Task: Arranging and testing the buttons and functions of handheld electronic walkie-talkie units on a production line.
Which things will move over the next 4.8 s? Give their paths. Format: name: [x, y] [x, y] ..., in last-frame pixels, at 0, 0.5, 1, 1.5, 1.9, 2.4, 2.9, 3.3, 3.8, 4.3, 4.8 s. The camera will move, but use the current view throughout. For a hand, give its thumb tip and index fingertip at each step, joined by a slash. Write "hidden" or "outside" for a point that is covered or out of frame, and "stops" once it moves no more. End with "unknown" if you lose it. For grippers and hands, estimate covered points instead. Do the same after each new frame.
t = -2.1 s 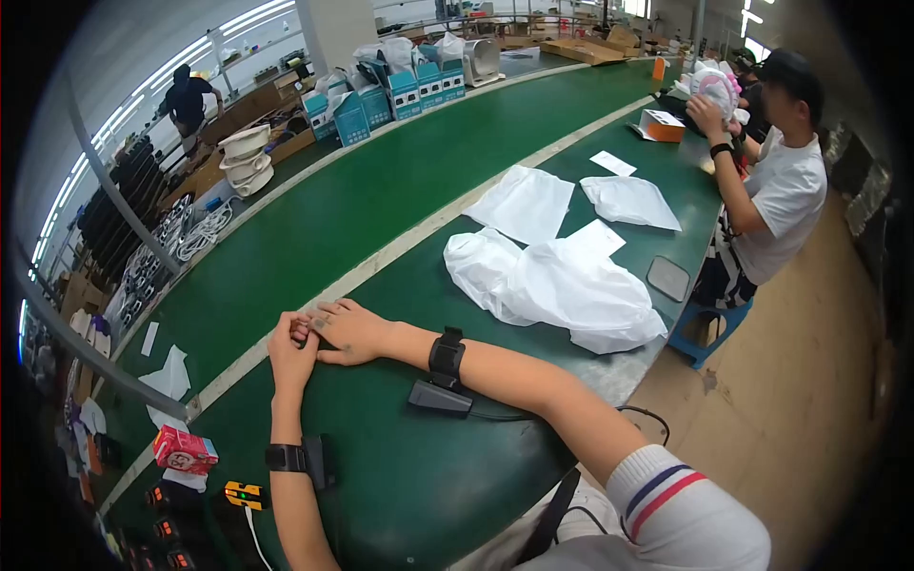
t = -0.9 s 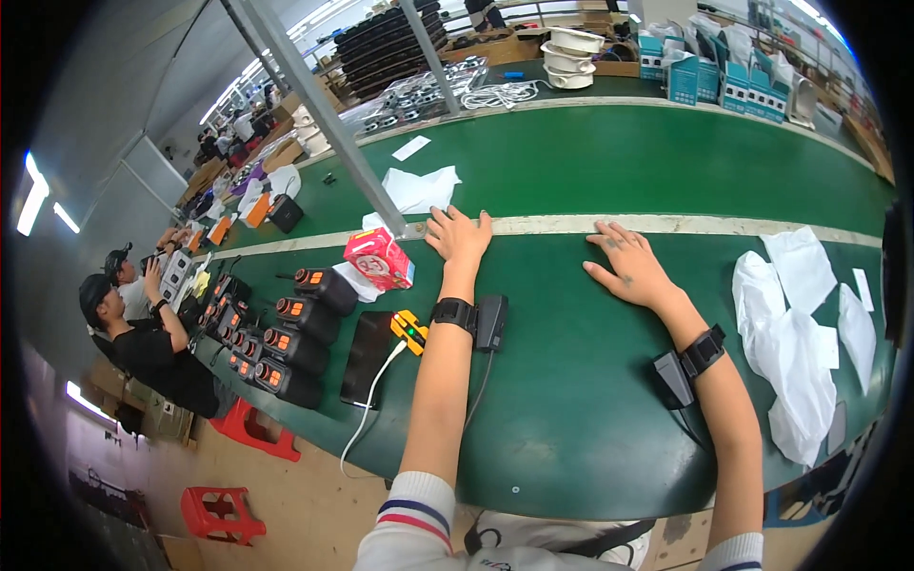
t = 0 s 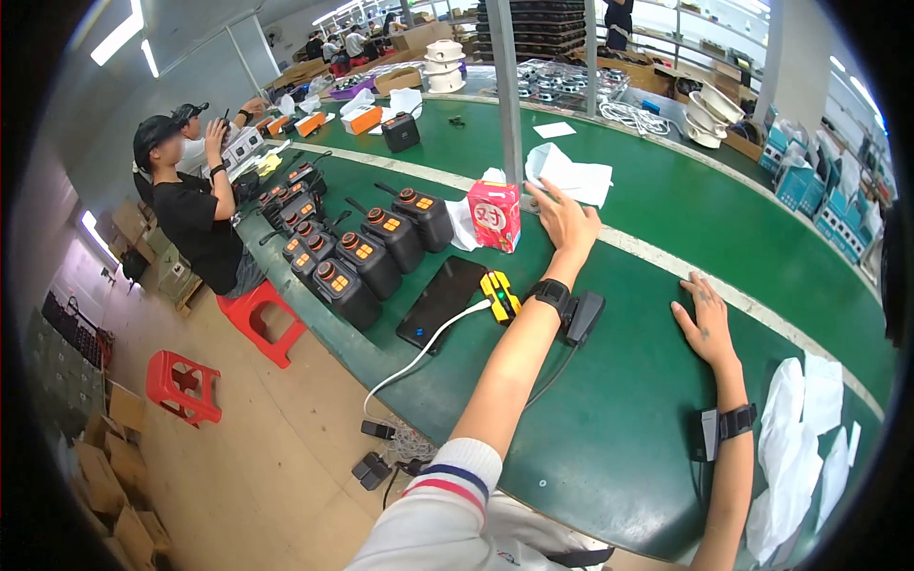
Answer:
red drink carton with straw: [494, 216] [494, 216] [494, 216] [496, 217] [523, 199] [684, 310] [713, 466] [714, 491] [710, 501] [710, 500] [698, 502]
left hand: [581, 208]/[537, 179] [538, 180]/[507, 187] [636, 187]/[604, 178] [489, 234]/[498, 177] [528, 195]/[527, 155] [688, 348]/[749, 308] [711, 483]/[789, 463] [726, 524]/[784, 516] [721, 544]/[771, 545] [700, 529]/[745, 458] [698, 512]/[738, 453]

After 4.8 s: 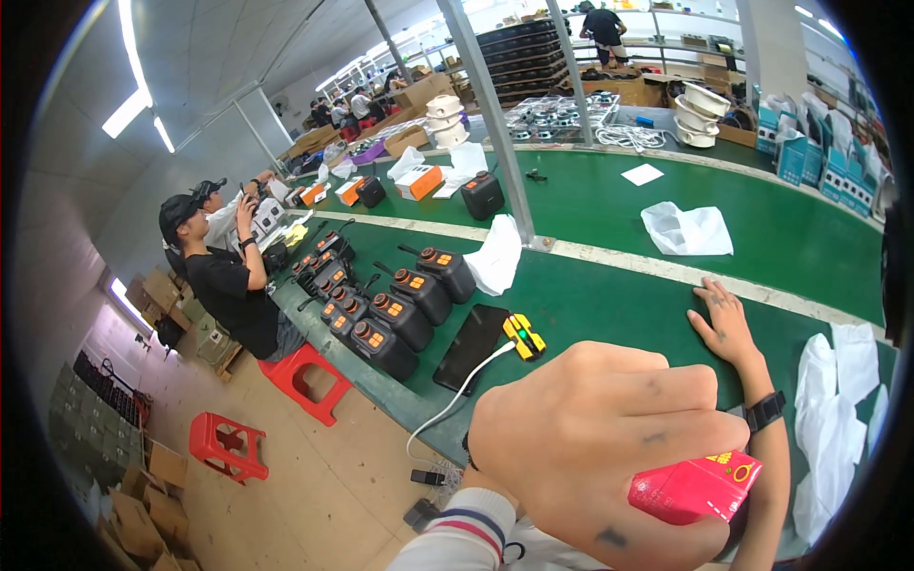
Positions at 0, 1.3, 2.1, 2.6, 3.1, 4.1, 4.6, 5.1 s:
red drink carton with straw: [697, 488] [639, 322] [550, 251] stops
small black and yellow earbud: hidden hidden hidden hidden hidden hidden [513, 306] [445, 288]
left hand: [695, 496]/[719, 436] [671, 321]/[659, 266] [564, 243]/[547, 221] [510, 312]/[508, 297] [526, 328]/[526, 319] [517, 316]/[518, 296] [511, 308]/[517, 299] [454, 301]/[443, 270]

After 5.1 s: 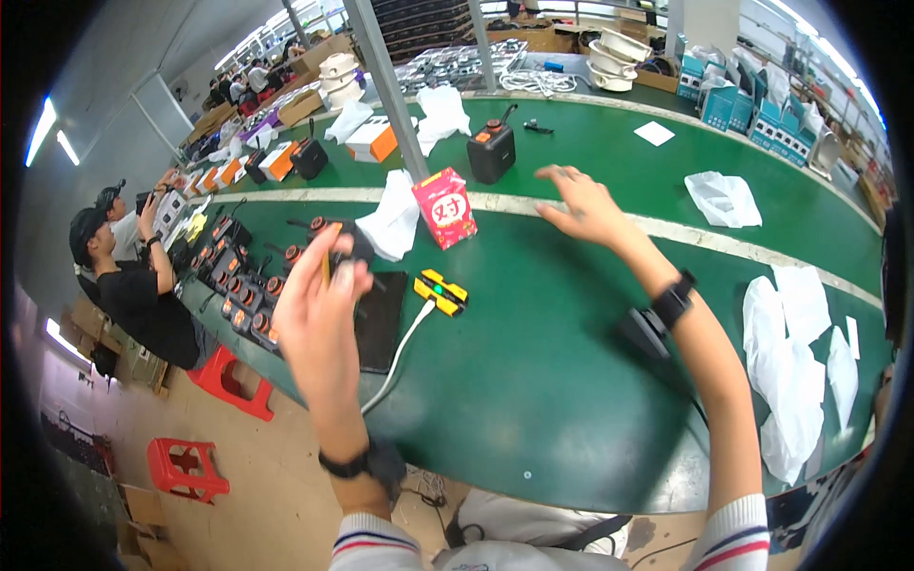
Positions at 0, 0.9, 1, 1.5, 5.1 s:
small black and yellow earbud: [331, 266] [345, 332] [349, 349] [367, 411] hidden
black walkie-talkie with orange buttons: [491, 151] [497, 144] [503, 142] [514, 145] [583, 262]
left hand: [343, 280]/[328, 244] [270, 514]/[281, 494] [305, 472]/[322, 446] [333, 399]/[360, 378] [262, 227]/[271, 211]
right hand: [541, 209]/[541, 175] [489, 169]/[507, 144] [491, 163]/[512, 140] [515, 154]/[532, 129] [567, 311]/[599, 248]

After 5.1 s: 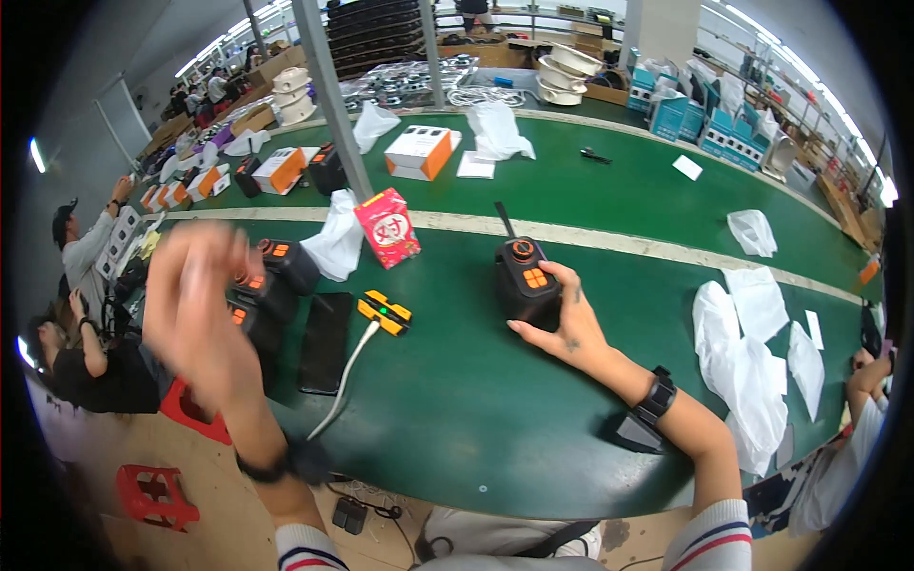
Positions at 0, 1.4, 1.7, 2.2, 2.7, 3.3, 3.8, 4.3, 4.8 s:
black walkie-talkie with orange buttons: [527, 280] [533, 276] [541, 299] [553, 319] [547, 342] [549, 342] [546, 351] stops
black walkie-talkie with orange buttons: [327, 170] [286, 203] [435, 320] [488, 327] [485, 341] stops
left hand: [208, 252]/[217, 236] [286, 216]/[266, 192] [434, 346]/[416, 304] [499, 366]/[468, 346] [490, 382]/[461, 365] [496, 393]/[464, 373] [498, 389]/[466, 376] [498, 390]/[467, 373] [497, 389]/[477, 354]
right hand: [517, 326]/[546, 263] [522, 319]/[542, 276] [528, 342]/[549, 299] [541, 377]/[556, 328] [542, 402]/[545, 367] [538, 396]/[556, 341] [534, 405]/[544, 357] stops

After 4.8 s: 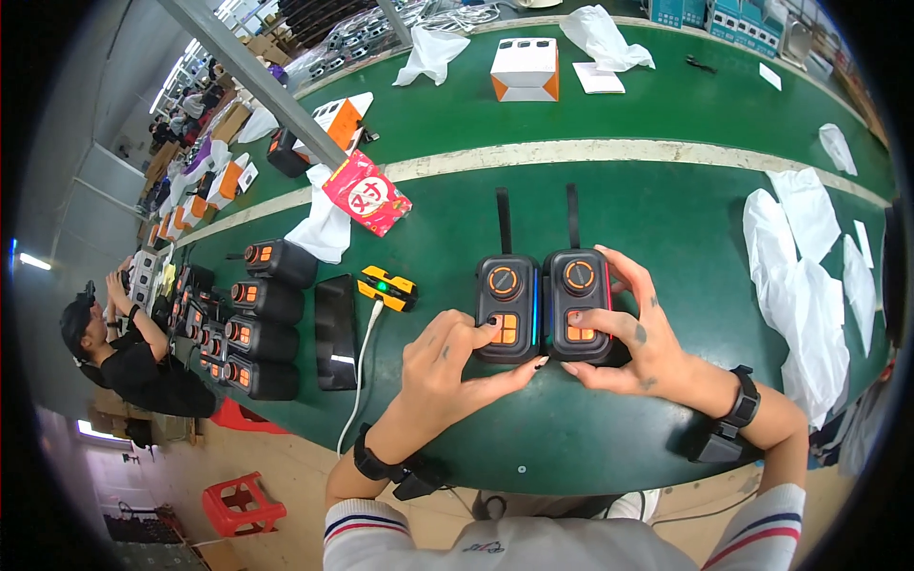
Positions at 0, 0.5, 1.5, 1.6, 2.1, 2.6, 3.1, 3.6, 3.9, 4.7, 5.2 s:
black walkie-talkie with orange buttons: [578, 304] [584, 306] [614, 310] [615, 307] [605, 300] [611, 300] [608, 300] [612, 296] [614, 294] [684, 79] [684, 79]
black walkie-talkie with orange buttons: [507, 308] [510, 309] [528, 317] [531, 317] [526, 311] [528, 311] [528, 312] [529, 309] [531, 308] [510, 357] [516, 339]
left hand: [526, 358]/[491, 330] [522, 356]/[504, 333] [522, 362]/[513, 332] stops

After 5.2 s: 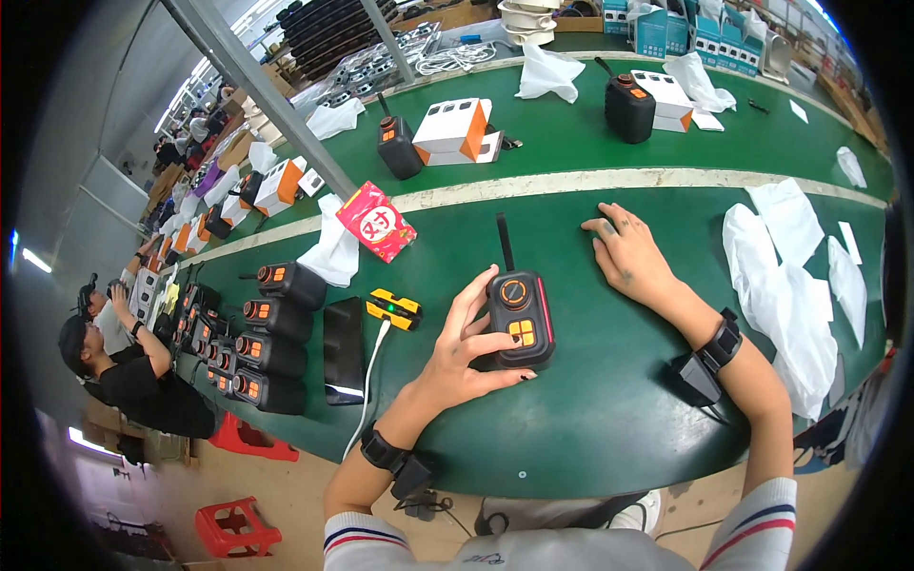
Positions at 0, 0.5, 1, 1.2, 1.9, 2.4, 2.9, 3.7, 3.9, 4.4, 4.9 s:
black walkie-talkie with orange buttons: [521, 318] [521, 319] [520, 317] [521, 318] [571, 280] [639, 175] [661, 101] stops
black walkie-talkie with orange buttons: [400, 148] [400, 148] [400, 148] [400, 148] [400, 148] [400, 148] [400, 148] [622, 188] [629, 192] [621, 189] [617, 193]
left hand: [528, 377]/[516, 335] [529, 376]/[516, 334] [525, 374]/[520, 334] [527, 376]/[517, 332] [548, 319]/[536, 284] [625, 206]/[616, 172] [556, 129]/[544, 87] [616, 208]/[583, 150] [623, 223]/[586, 165] [618, 224]/[581, 176] [621, 226]/[584, 178]
right hand: [601, 245]/[592, 222] [588, 257]/[581, 228] [546, 372]/[526, 346] [546, 371]/[526, 348] [560, 335]/[555, 240] [617, 214]/[649, 181] [619, 224]/[625, 211] [607, 228]/[614, 177] [609, 228]/[617, 182] [608, 232]/[618, 188] [610, 230]/[622, 189]

